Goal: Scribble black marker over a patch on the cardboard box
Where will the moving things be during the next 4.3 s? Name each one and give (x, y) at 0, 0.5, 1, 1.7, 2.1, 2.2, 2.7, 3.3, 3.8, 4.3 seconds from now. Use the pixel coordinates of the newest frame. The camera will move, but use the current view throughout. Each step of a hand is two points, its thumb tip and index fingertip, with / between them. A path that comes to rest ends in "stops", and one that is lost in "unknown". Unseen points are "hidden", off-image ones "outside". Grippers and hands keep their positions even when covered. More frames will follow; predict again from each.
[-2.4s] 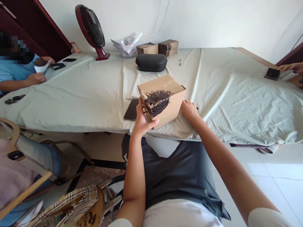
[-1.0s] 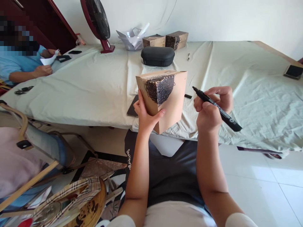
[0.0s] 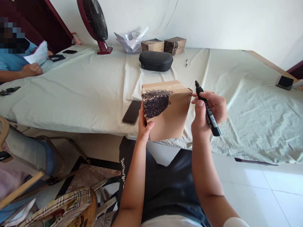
cardboard box with black scribbled patch: (167, 110) (169, 109) (168, 109) (168, 109) (168, 108) (168, 108) (162, 108) (155, 107) (157, 109) (163, 109)
black marker pen: (207, 109) (233, 114) (220, 74) (215, 73) (241, 97) (228, 103) (200, 107) (188, 104) (190, 104) (197, 108)
left hand: (153, 124)/(143, 102) (155, 129)/(145, 104) (159, 131)/(148, 106) (158, 130)/(148, 107) (157, 131)/(147, 108) (156, 131)/(146, 108) (154, 128)/(144, 109) (147, 126)/(141, 110) (148, 127)/(143, 113) unknown
right hand: (201, 101)/(199, 98) (209, 98)/(202, 104) (183, 87)/(184, 96) (184, 90)/(185, 102) (219, 82)/(218, 94) (207, 98)/(212, 96) (200, 111)/(196, 107) (185, 106)/(186, 102) (185, 103)/(183, 102) (183, 104)/(180, 99)

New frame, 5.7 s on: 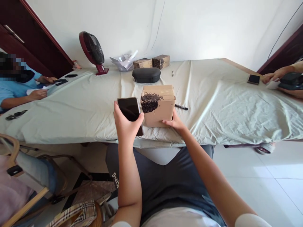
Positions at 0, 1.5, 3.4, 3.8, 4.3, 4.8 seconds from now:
cardboard box with black scribbled patch: (158, 105) (157, 105) (165, 105) (168, 100) (180, 98) (182, 99)
left hand: (140, 114)/(116, 99) (139, 110)/(132, 109) unknown
right hand: (163, 123)/(169, 100) (163, 123)/(170, 100) (188, 123)/(195, 96) (189, 118)/(202, 93) (190, 116)/(217, 93) (190, 115)/(215, 95)

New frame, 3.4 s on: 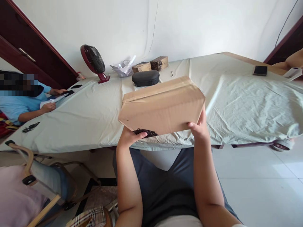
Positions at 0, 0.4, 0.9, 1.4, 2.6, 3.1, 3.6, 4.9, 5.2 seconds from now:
cardboard box with black scribbled patch: (162, 108) (165, 103) (178, 99) (180, 101) (180, 100) (179, 100) (180, 100) (197, 103) (198, 103)
right hand: (187, 125)/(193, 96) (188, 120)/(200, 93) (189, 118)/(216, 91) (189, 116)/(215, 93) (190, 115)/(214, 93) (189, 116)/(212, 92) (190, 115)/(213, 93) (211, 115)/(224, 103) (213, 116)/(226, 104)

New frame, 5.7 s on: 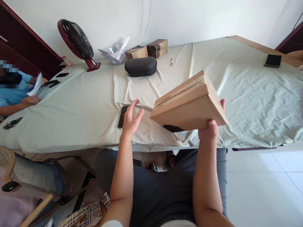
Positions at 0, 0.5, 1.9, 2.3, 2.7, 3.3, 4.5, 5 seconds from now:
cardboard box with black scribbled patch: (189, 104) (177, 116) (172, 122) (168, 114) (173, 112) (165, 135) (158, 111) (165, 110)
left hand: (143, 110)/(138, 100) (157, 140)/(146, 102) (143, 158)/(108, 113) (139, 156)/(103, 110) (147, 149)/(124, 108) (147, 144)/(133, 112) (178, 148)/(147, 109) (142, 139)/(146, 109)
right hand: (209, 120)/(222, 100) (191, 131)/(209, 99) (198, 118)/(188, 120) (203, 135)/(190, 114) (199, 132)/(192, 108) (214, 135)/(185, 107) (160, 132)/(179, 99) (187, 118)/(173, 109)

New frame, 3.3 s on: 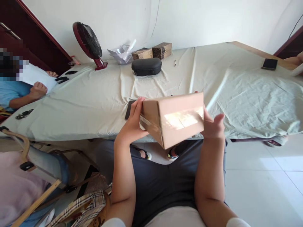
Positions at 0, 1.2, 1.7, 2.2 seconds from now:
cardboard box with black scribbled patch: (173, 119) (167, 98) (172, 98) (170, 107)
left hand: (154, 129)/(146, 98) (183, 131)/(156, 98) (154, 118)/(155, 98) (150, 107)/(146, 99)
right hand: (215, 113)/(190, 96) (168, 116)/(185, 87) (191, 105)/(179, 100) (194, 100)/(176, 105)

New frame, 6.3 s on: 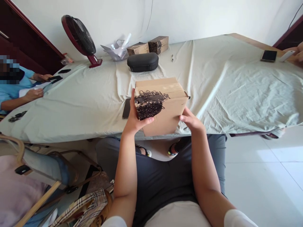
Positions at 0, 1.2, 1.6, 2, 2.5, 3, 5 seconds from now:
cardboard box with black scribbled patch: (160, 105) hidden (158, 97) (158, 96) (158, 97) (150, 102) (152, 91)
black marker pen: (189, 97) hidden (196, 85) (165, 64) (170, 63) (186, 96) (177, 86)

